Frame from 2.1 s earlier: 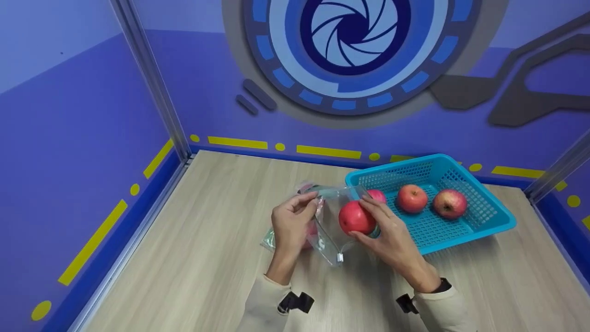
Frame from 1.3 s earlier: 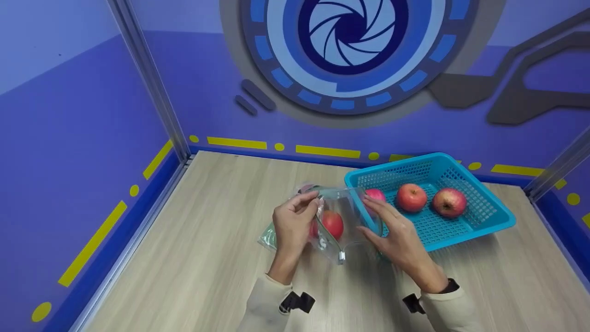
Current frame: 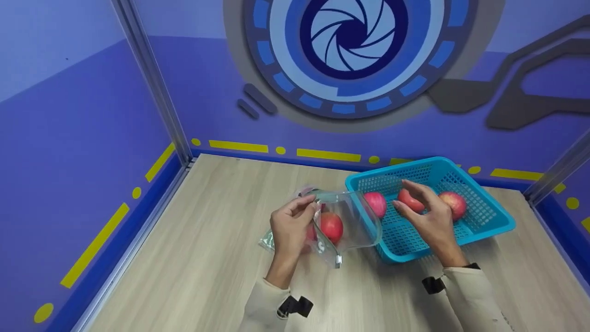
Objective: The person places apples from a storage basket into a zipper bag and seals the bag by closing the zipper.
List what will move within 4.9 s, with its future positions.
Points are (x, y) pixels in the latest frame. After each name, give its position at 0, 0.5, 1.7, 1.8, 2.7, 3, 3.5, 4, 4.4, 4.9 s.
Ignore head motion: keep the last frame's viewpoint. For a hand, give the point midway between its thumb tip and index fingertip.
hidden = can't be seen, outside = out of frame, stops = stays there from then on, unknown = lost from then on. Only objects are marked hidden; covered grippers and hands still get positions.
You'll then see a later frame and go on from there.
red-yellow apple: (452, 206) (452, 206) (446, 206) (445, 206) (445, 207) (446, 208) (445, 210) (444, 205) (448, 199) (447, 193)
right hand: (402, 197) (417, 195) (451, 198) (450, 200) (446, 206) (448, 206) (448, 209) (448, 203) (452, 197) (453, 192)

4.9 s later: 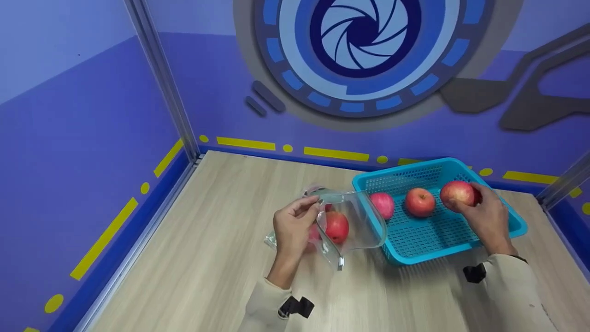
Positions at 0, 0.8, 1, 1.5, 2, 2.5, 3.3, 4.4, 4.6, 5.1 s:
red-yellow apple: (457, 196) (433, 191) (427, 193) (412, 197) (391, 207) (371, 218) (351, 235) (346, 246) stops
right hand: (464, 195) (441, 192) (435, 194) (420, 199) (398, 209) (380, 222) (356, 238) (380, 234) (382, 238) (372, 248)

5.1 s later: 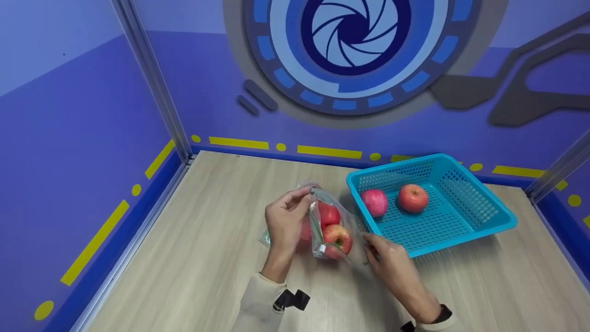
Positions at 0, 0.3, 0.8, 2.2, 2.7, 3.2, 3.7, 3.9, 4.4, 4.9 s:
clear zipper bag: (323, 226) (324, 222) (327, 213) (324, 204) (333, 221) (337, 224) (344, 226) stops
red apple: (328, 216) (325, 214) (322, 209) (314, 224) (327, 221) (330, 221) (334, 225) stops
red-yellow apple: (336, 241) (335, 235) (324, 229) (323, 238) (324, 249) stops
left hand: (314, 195) (309, 193) (303, 191) (303, 162) (316, 190) (322, 199) (331, 203) stops
right hand: (366, 245) (369, 232) (371, 202) (381, 183) (376, 202) (388, 211) (409, 193) (415, 190) (416, 195) (416, 199)

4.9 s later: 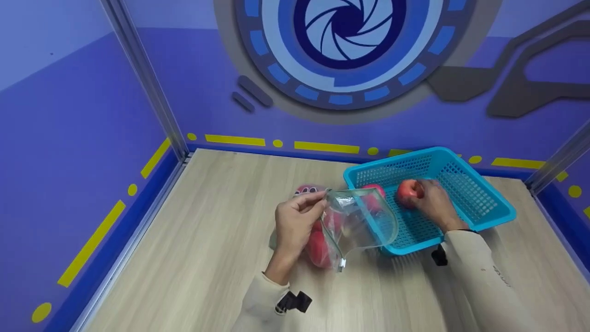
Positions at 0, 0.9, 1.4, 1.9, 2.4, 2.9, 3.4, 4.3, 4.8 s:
orange-red apple: (410, 194) (410, 196) (410, 196) (409, 198) (410, 189) (409, 184) (404, 182) (392, 197) (382, 209)
right hand: (414, 193) (415, 195) (415, 195) (413, 196) (416, 192) (415, 186) (411, 185) (404, 204) (393, 215)

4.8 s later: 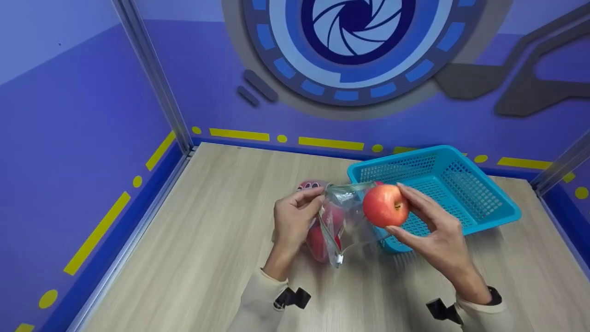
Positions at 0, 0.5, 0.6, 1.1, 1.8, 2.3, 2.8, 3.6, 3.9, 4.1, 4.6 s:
orange-red apple: (386, 206) (376, 213) (374, 214) (371, 216) (346, 225) (350, 230) (351, 223) (353, 235) stops
left hand: (326, 197) (326, 195) (325, 194) (326, 194) (320, 188) (316, 187) (308, 181) (314, 188) stops
right hand: (396, 212) (384, 220) (383, 222) (376, 224) (381, 219) (389, 212) (392, 202) (399, 189) (391, 186) (388, 188) (382, 194)

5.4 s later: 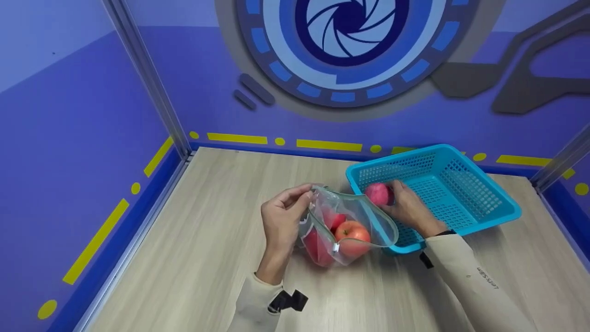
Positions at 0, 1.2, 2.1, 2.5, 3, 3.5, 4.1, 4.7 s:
pink apple: (377, 195) (382, 197) (392, 182) (396, 185) (393, 196) (371, 217) (363, 221) (365, 227)
right hand: (384, 199) (382, 201) (396, 183) (401, 186) (399, 200) (375, 223) (367, 227) (365, 228)

